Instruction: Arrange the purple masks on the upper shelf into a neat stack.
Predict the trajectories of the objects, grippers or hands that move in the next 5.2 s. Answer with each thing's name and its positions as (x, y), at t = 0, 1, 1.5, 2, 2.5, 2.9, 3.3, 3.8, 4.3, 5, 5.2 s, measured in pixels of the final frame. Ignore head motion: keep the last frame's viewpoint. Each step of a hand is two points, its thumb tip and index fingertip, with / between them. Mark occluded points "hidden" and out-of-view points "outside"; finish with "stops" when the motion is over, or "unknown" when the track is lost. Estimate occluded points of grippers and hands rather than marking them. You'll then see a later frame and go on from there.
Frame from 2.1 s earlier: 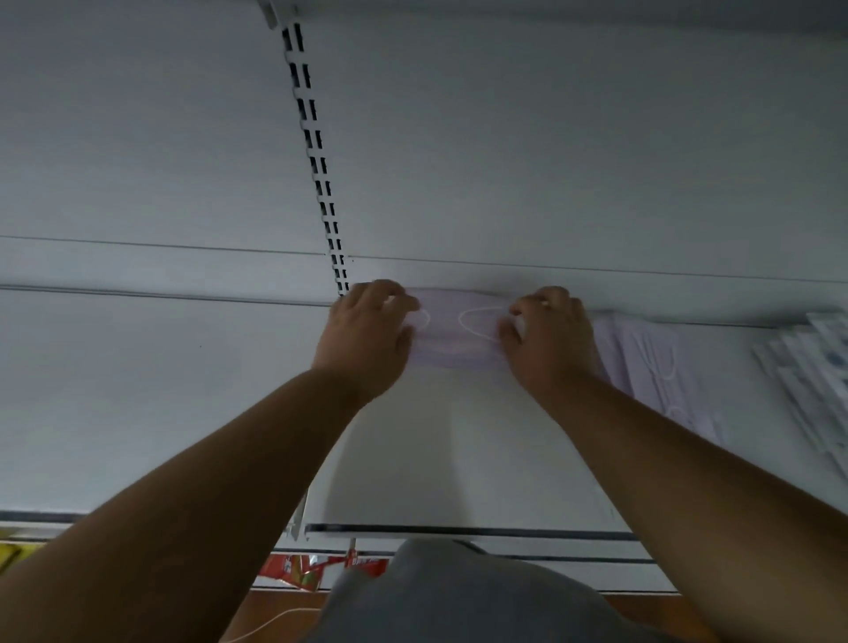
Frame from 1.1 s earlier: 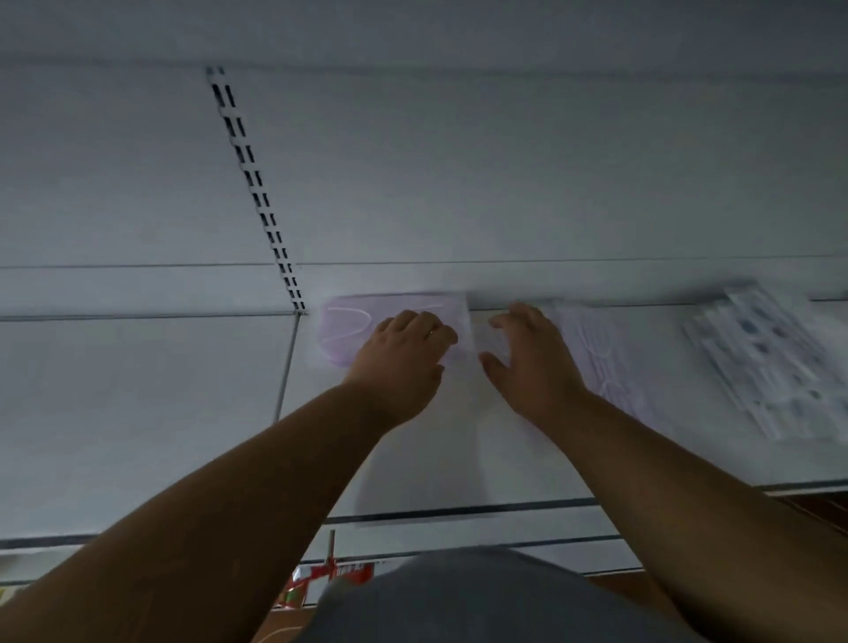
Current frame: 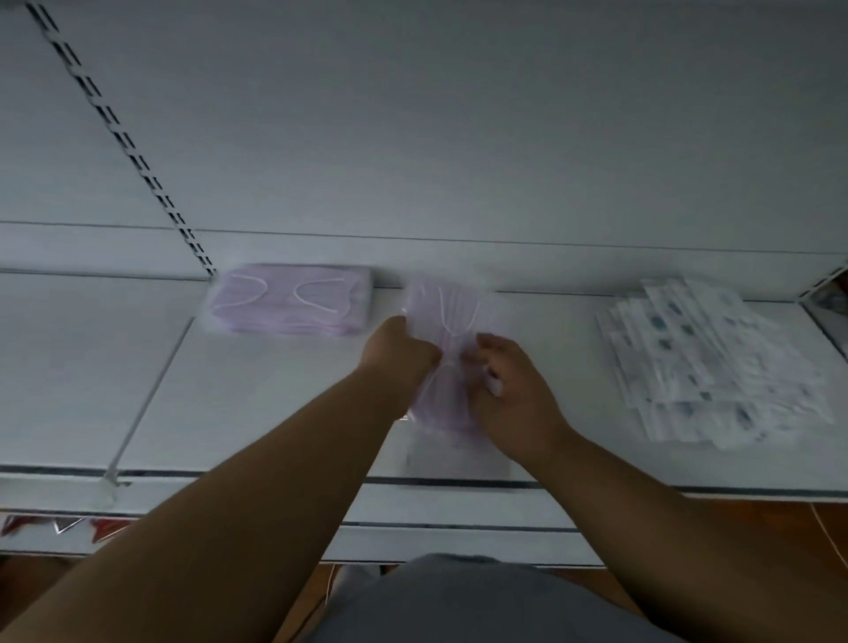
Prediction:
bunch of purple masks: (450, 355) (353, 317) (302, 336) (299, 354) (296, 368) (301, 408) (303, 407) (295, 371) (305, 354) (312, 328) (312, 329)
left hand: (442, 356)/(432, 336) (264, 355)/(252, 305) (197, 340)/(190, 320) (216, 374)/(197, 312) (190, 341)/(199, 333) (211, 423)/(219, 372) (230, 451)/(247, 388) (207, 397)/(207, 333) (207, 335)/(212, 340) (225, 340)/(221, 310) (216, 340)/(213, 308)
right hand: (470, 381)/(463, 358) (326, 312)/(333, 294) (335, 340)/(380, 293) (322, 370)/(345, 342) (329, 332)/(341, 335) (341, 366)/(347, 380) (300, 446)/(330, 385) (316, 369)/(342, 371) (338, 343)/(351, 343) (381, 331)/(378, 323) (388, 331)/(385, 320)

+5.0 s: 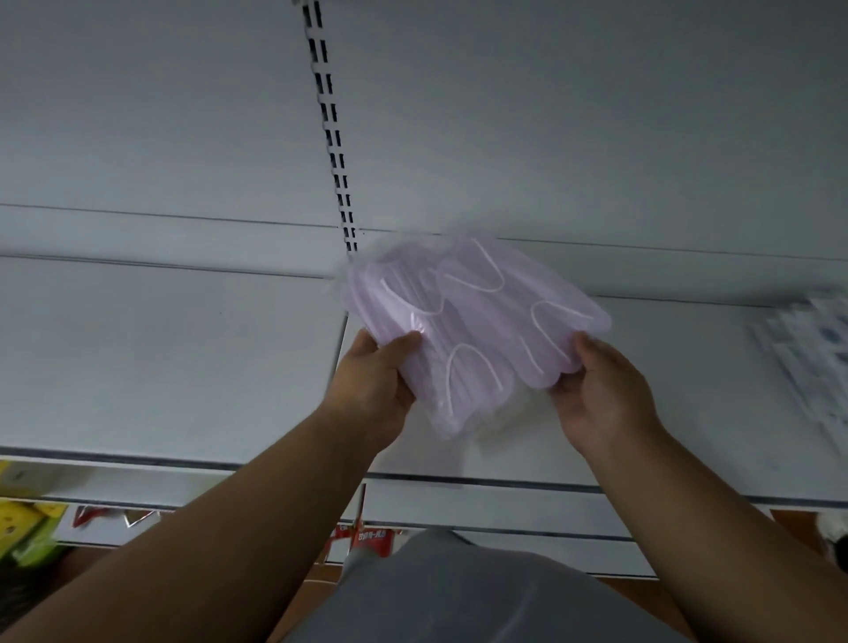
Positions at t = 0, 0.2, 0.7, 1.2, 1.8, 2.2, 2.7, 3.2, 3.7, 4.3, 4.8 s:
bunch of purple masks: (470, 331) (470, 332) (457, 371) (459, 389) (461, 372) (459, 358) (465, 354) (466, 370) (467, 378) (467, 374) (468, 363)
left hand: (422, 342)/(412, 311) (417, 342)/(409, 309) (400, 374)/(421, 373) (444, 355)/(454, 350) (452, 375)/(464, 356) (433, 349)/(453, 330) (408, 357)/(398, 323) (406, 368)/(395, 337) (405, 383)/(391, 348) (404, 363)/(397, 348) (402, 361)/(397, 340)
right hand: (571, 337)/(558, 328) (575, 337)/(562, 326) (527, 333)/(514, 323) (520, 365)/(521, 339) (520, 349)/(535, 339) (503, 353)/(513, 327) (513, 373)/(548, 325) (522, 370)/(563, 313) (549, 348)/(545, 352) (515, 388)/(535, 373) (532, 376)/(543, 371)

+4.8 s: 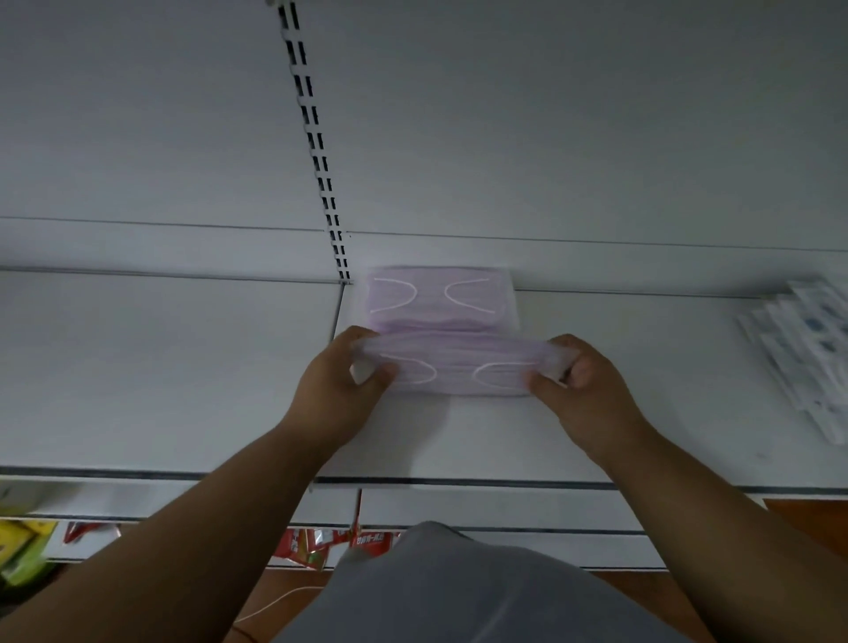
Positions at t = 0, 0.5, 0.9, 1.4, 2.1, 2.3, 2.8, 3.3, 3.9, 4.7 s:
bunch of purple masks: (458, 363) (444, 312) (435, 286) (442, 290) stops
left hand: (393, 364)/(386, 342) (373, 314)/(346, 287) (392, 300)/(375, 289) (412, 323)/(414, 285) (404, 332)/(402, 277) (406, 335)/(400, 278) (370, 278)/(355, 271) (394, 274)/(408, 255) (409, 293)/(427, 283) (419, 300)/(419, 261)
right hand: (523, 374)/(533, 369) (504, 318)/(525, 306) (493, 289)/(510, 284) (470, 328)/(483, 302) (472, 342)/(488, 292) (469, 340)/(486, 277) (506, 281)/(509, 285) (494, 285)/(500, 268) (458, 300)/(456, 287) (460, 303)/(460, 277)

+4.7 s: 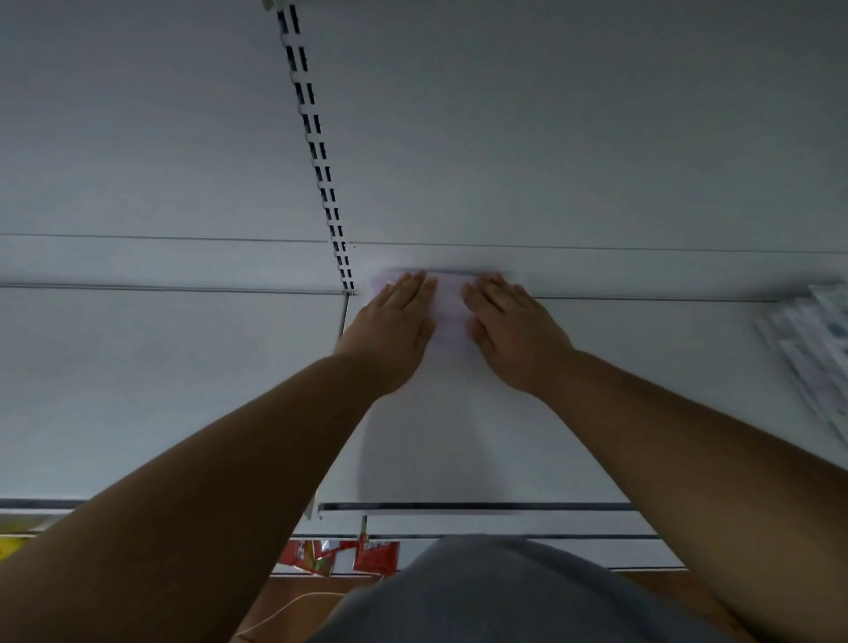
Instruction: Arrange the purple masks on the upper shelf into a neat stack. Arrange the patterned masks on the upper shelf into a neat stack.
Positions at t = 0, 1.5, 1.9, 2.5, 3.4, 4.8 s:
bunch of white patterned masks: hidden outside outside outside (805, 365) (746, 330)
left hand: (429, 313)/(427, 272) outside outside/(841, 355) outside/(846, 368) (819, 399)/(769, 376) (741, 370)/(725, 330)
right hand: (471, 317)/(469, 286) outside outside outside outside (768, 319)/(734, 348)

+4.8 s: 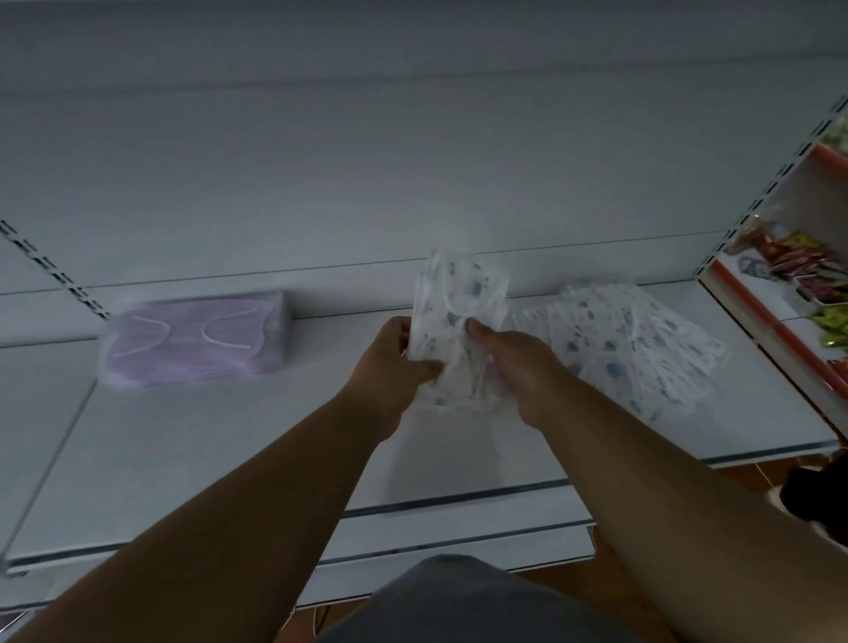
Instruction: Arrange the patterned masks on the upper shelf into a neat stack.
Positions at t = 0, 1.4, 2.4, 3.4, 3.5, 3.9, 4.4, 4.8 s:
bunch of white patterned masks: (458, 329) (422, 359) (422, 352) (421, 356) (423, 357) (426, 371) (435, 332) (440, 326)
left hand: (446, 368)/(431, 331) (375, 385)/(364, 353) (371, 356)/(369, 329) (344, 356)/(351, 348) (346, 358)/(351, 346) (354, 357)/(354, 344) (386, 326)/(384, 323) (391, 321)/(391, 319)
right hand: (461, 317)/(468, 346) (465, 365)/(471, 332) (497, 313)/(475, 330) (457, 365)/(473, 342) (467, 361)/(476, 345) (478, 344)/(492, 347) (476, 324)/(486, 318) (482, 317)/(490, 318)

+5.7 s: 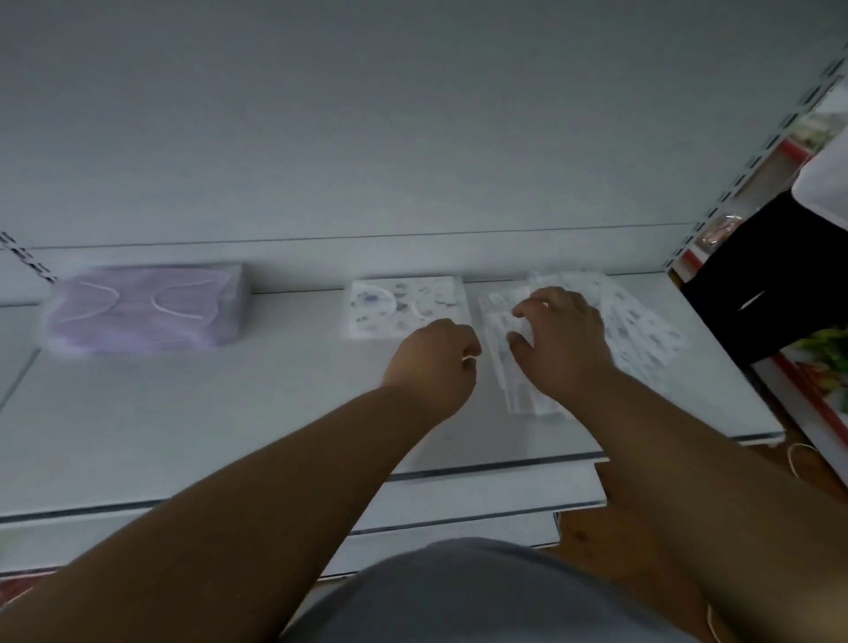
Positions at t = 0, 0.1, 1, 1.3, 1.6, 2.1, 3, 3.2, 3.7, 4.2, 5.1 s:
bunch of white patterned masks: (530, 351) (530, 351) (561, 359) (570, 350) (550, 351) (490, 359) (319, 328) (324, 332) (342, 356) (352, 356) (411, 299)
left hand: (467, 350)/(475, 342) (499, 365)/(502, 353) (552, 341)/(526, 341) (586, 337)/(553, 334) (559, 339)/(536, 334) (491, 354)/(487, 326) (307, 352)/(296, 306) (307, 357)/(297, 316) (285, 366)/(270, 343) (286, 373)/(283, 368) (353, 288)/(351, 293)
right hand: (512, 331)/(517, 310) (530, 342)/(533, 320) (597, 330)/(580, 320) (603, 329)/(594, 321) (591, 334)/(582, 317) (522, 335)/(538, 303) (364, 360)/(374, 341) (360, 359)/(357, 329) (370, 364)/(381, 339) (390, 353)/(399, 337) (465, 287)/(469, 279)

